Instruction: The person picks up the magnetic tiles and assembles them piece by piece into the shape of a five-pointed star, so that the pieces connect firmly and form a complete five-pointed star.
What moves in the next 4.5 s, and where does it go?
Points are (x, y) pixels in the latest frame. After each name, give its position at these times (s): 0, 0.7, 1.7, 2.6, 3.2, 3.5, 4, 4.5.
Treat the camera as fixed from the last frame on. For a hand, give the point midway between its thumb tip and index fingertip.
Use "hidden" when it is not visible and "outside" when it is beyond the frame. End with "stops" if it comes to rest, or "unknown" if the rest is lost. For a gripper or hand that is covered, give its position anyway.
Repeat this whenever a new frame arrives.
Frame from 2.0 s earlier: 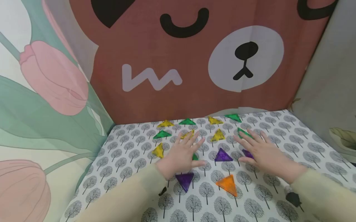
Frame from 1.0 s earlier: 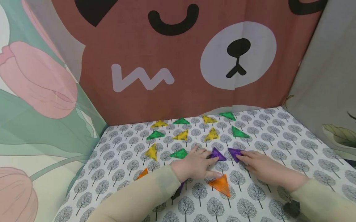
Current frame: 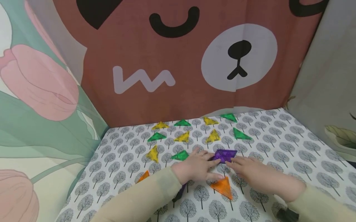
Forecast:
purple triangle tile: (179, 194) (179, 194) (179, 194) (181, 183) (201, 181) (215, 176) (221, 169) (220, 166)
orange triangle tile: (223, 187) (230, 179) (236, 159) stops
right hand: (232, 170) (235, 194) (243, 167) stops

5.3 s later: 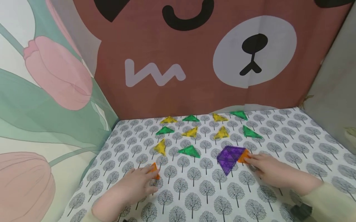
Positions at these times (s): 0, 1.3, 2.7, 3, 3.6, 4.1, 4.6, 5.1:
orange triangle tile: (244, 157) (244, 158) (246, 157) (245, 156) (244, 158) (239, 156) (236, 150) (236, 150)
orange triangle tile: (154, 172) (205, 184) (251, 173) (251, 171) (249, 170) (248, 167) stops
left hand: (161, 179) (205, 198) (246, 183) (245, 181) (193, 148) (154, 152) (162, 151) (162, 155)
right hand: (251, 167) (249, 168) (253, 166) (253, 165) (252, 165) (248, 157) (203, 154) (202, 154)

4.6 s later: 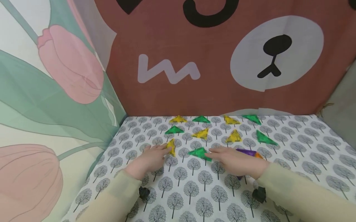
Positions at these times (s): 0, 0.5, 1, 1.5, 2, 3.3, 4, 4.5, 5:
yellow triangle tile: (171, 147) (172, 149) (183, 159) (190, 161) (191, 160) (191, 164) stops
green triangle tile: (200, 154) (201, 153) (201, 157) (200, 157) (199, 159) (202, 163) stops
green triangle tile: (174, 130) (174, 130) (174, 130) (174, 130) (174, 130) (174, 130) (177, 130) (180, 132) (186, 137)
left hand: (172, 152) (172, 155) (184, 166) (191, 172) (191, 173) (191, 153) (173, 136) (178, 133) (184, 141)
right hand: (216, 158) (214, 158) (207, 165) (206, 166) (207, 170) (203, 153) (204, 139) (202, 141) (201, 143)

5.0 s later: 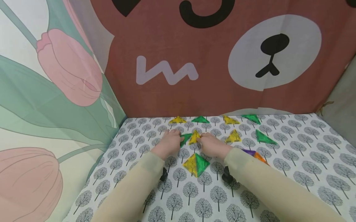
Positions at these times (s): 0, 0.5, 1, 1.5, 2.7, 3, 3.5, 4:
green triangle tile: (264, 138) (264, 138) (264, 138) (264, 138) (263, 138) (260, 136) (258, 136) (255, 138)
left hand: (183, 141) (187, 143) (187, 143) (187, 144) (233, 139) (239, 141) (238, 143) (229, 145)
right hand: (200, 143) (200, 143) (201, 144) (202, 145) (275, 143) (268, 143) (265, 142) (264, 142)

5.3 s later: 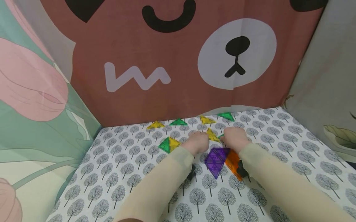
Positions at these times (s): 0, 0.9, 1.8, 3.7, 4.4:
right hand: (226, 140) (229, 140) (227, 141) (190, 126) (182, 130)

